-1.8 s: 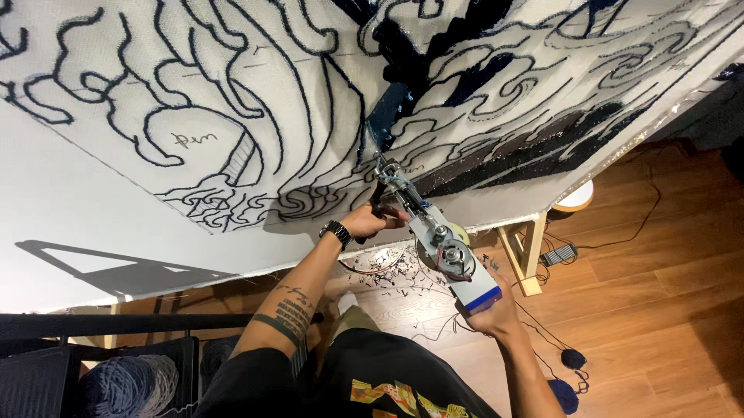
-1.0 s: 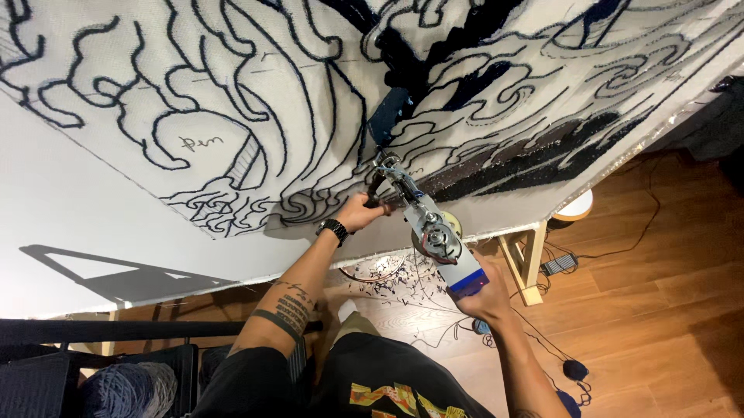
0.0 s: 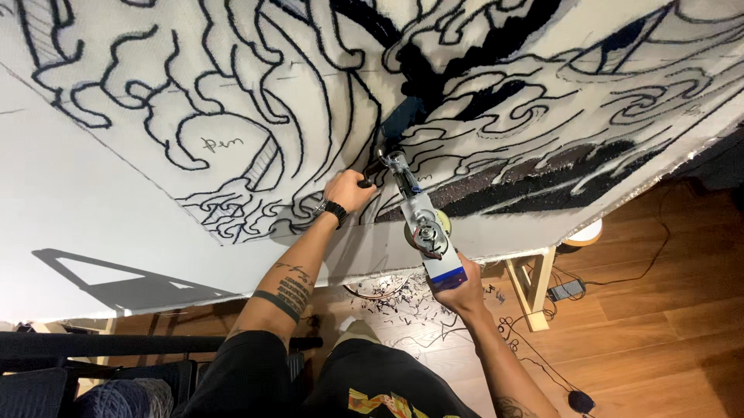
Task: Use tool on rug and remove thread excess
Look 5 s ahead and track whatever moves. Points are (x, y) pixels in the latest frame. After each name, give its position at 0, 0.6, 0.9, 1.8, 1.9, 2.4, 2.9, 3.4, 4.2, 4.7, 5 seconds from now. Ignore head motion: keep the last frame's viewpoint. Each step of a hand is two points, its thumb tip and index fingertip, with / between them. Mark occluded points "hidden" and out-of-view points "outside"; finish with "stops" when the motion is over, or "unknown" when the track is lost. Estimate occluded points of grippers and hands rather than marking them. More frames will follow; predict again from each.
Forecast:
white and blue tufting gun: (424, 222) (424, 216) (423, 215) (425, 213) (425, 211) (430, 212) (462, 260) (461, 268) (471, 253) (453, 258) (448, 257)
left hand: (372, 184)/(361, 199) (367, 181)/(358, 195) (368, 178)/(357, 194) (367, 173)/(351, 186) (367, 171)/(352, 186) (370, 178)/(354, 189) (422, 240)/(422, 244) (423, 252)/(410, 259) (426, 256)/(426, 257) (415, 229)/(407, 224) (402, 229)/(393, 228)
right hand: (428, 276)/(442, 274) (433, 273)/(443, 268) (433, 269)/(442, 263) (434, 267)/(444, 260) (434, 266)/(446, 261) (436, 271)/(452, 266) (471, 321)/(488, 314) (478, 326)/(489, 317) (484, 322)/(489, 310) (472, 330)/(479, 321) (465, 323)/(472, 310)

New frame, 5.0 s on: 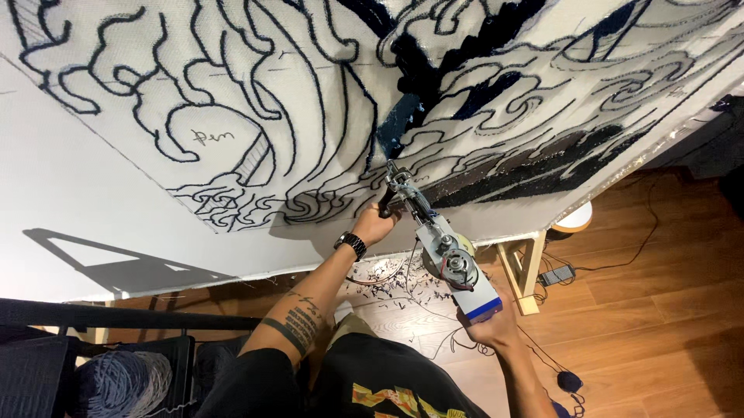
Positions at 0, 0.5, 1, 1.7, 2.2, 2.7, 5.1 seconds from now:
white and blue tufting gun: (443, 244) (441, 240) (433, 232) (415, 205) (416, 203) (419, 199) (459, 256)
left hand: (398, 216)/(388, 215) (395, 213)/(388, 215) (385, 202)/(376, 210) (368, 164)/(355, 173) (368, 163)/(356, 175) (370, 160)/(356, 172) (422, 242)/(423, 241)
right hand: (459, 308)/(465, 296) (454, 305)/(464, 297) (444, 294)/(457, 288) (414, 260)/(429, 255) (417, 258)/(431, 256) (422, 253)/(437, 249) (466, 314)/(476, 305)

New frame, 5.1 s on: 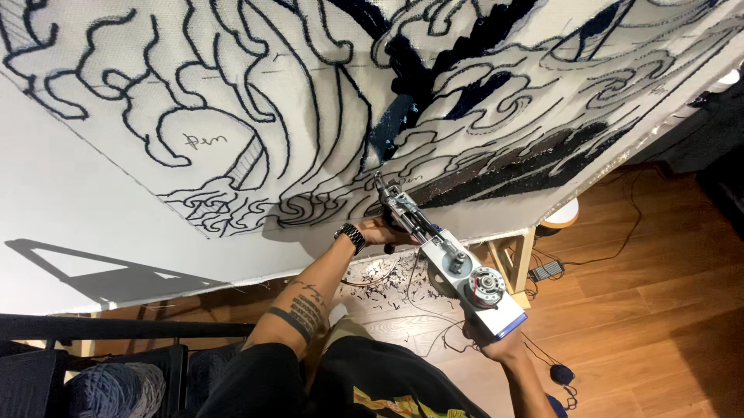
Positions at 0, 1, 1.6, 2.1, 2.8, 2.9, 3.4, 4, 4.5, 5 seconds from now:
white and blue tufting gun: (450, 258) (454, 242) (454, 239) (440, 244) (425, 239) (426, 241) (420, 252) (418, 251) stops
left hand: (413, 245)/(413, 244) (417, 241)/(416, 235) (410, 242)/(402, 240) (388, 220)/(374, 214) (379, 212)/(368, 220) (379, 213)/(368, 221) (370, 217)/(356, 227) (364, 213)/(350, 223) (362, 212)/(349, 222) (360, 210)/(343, 219)
right hand: (458, 316)/(468, 307) (464, 305)/(467, 298) (462, 306)/(465, 295) (452, 313)/(456, 296) (439, 304)/(451, 293) (438, 305)/(449, 291) (429, 314)/(434, 301) (421, 313)/(423, 299) (416, 316)/(419, 299) (413, 312)/(413, 299)

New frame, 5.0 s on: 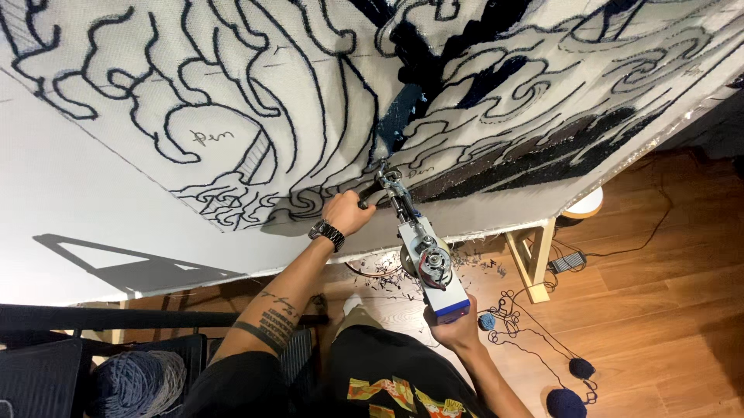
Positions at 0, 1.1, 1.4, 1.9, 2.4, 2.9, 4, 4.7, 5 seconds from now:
white and blue tufting gun: (424, 245) (405, 215) (405, 214) (404, 206) (406, 205) (408, 207) (435, 258) (427, 251) (422, 249)
left hand: (371, 206)/(353, 215) (358, 167)/(344, 176) (356, 162)/(343, 174) (352, 153)/(338, 166) (350, 150)/(335, 164) (356, 153)/(338, 168) (402, 204)/(393, 202) (399, 219)/(388, 217) (391, 213)/(384, 226)
right hand: (425, 309)/(425, 296) (396, 269)/(401, 256) (394, 266)/(400, 254) (396, 259)/(401, 247) (397, 261)/(401, 249) (401, 267)/(405, 255) (432, 319)/(436, 307) (420, 311)/(423, 300) (416, 308)/(418, 298)

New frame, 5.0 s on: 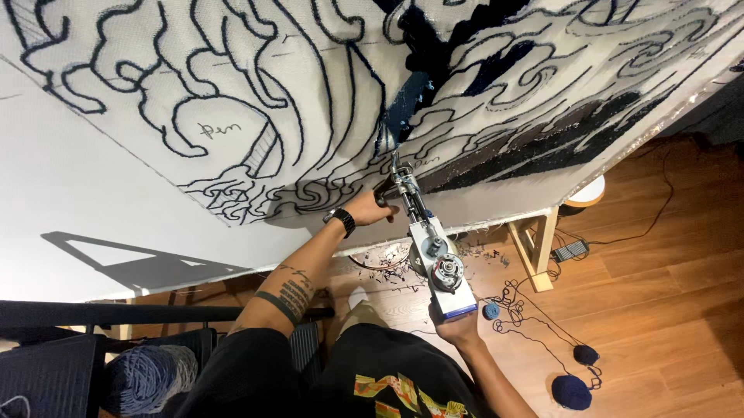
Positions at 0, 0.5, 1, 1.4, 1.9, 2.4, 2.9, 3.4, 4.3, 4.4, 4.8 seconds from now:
white and blue tufting gun: (431, 243) (428, 238) (425, 233) (423, 216) (424, 207) (416, 212) (434, 208) (426, 205) (416, 202) stops
left hand: (399, 207)/(392, 220) (387, 204)/(386, 218) (384, 201)/(376, 213) (373, 180)/(357, 192) (361, 176)/(354, 174) (360, 176)/(355, 176) (366, 175)/(359, 166) (362, 173)/(357, 163) (357, 164)/(353, 160) (356, 163)/(353, 158) (356, 159)/(353, 153)
right hand: (426, 301)/(428, 291) (422, 296)/(425, 286) (418, 288)/(421, 278) (418, 277)/(421, 266) (416, 264)/(423, 260) (415, 270)/(425, 261) (422, 259)/(426, 265) (412, 259)/(423, 250) (414, 256)/(419, 246) (415, 257)/(420, 247) (420, 256)/(424, 248)

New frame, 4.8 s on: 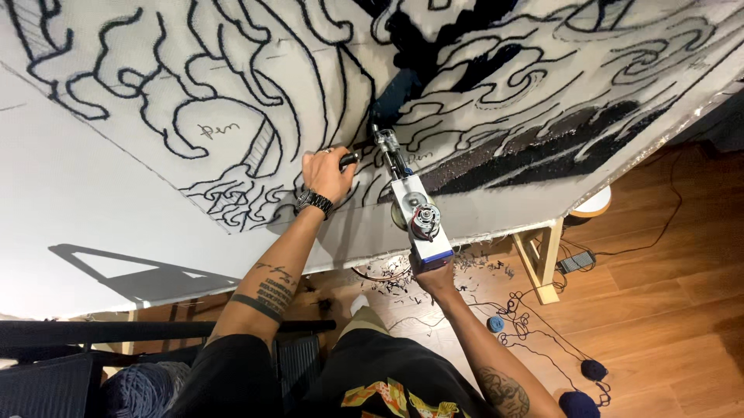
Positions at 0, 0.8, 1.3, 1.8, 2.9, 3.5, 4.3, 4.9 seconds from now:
white and blue tufting gun: (414, 201) (421, 201) (435, 248) (441, 266) (433, 251) (427, 237) (416, 213) (420, 209)
left hand: (353, 164)/(350, 158) (362, 167)/(355, 164) (402, 197)/(421, 195) (411, 231)/(400, 231) (413, 231)/(400, 232) (407, 213)/(398, 218) (371, 173)/(358, 186) (368, 168)/(358, 183)
right hand: (416, 260)/(421, 252) (415, 255)/(423, 246) (440, 299)/(449, 287) (444, 321)/(452, 308) (433, 308)/(438, 295) (422, 299)/(425, 288) (413, 269)/(418, 265) (415, 267)/(420, 259)

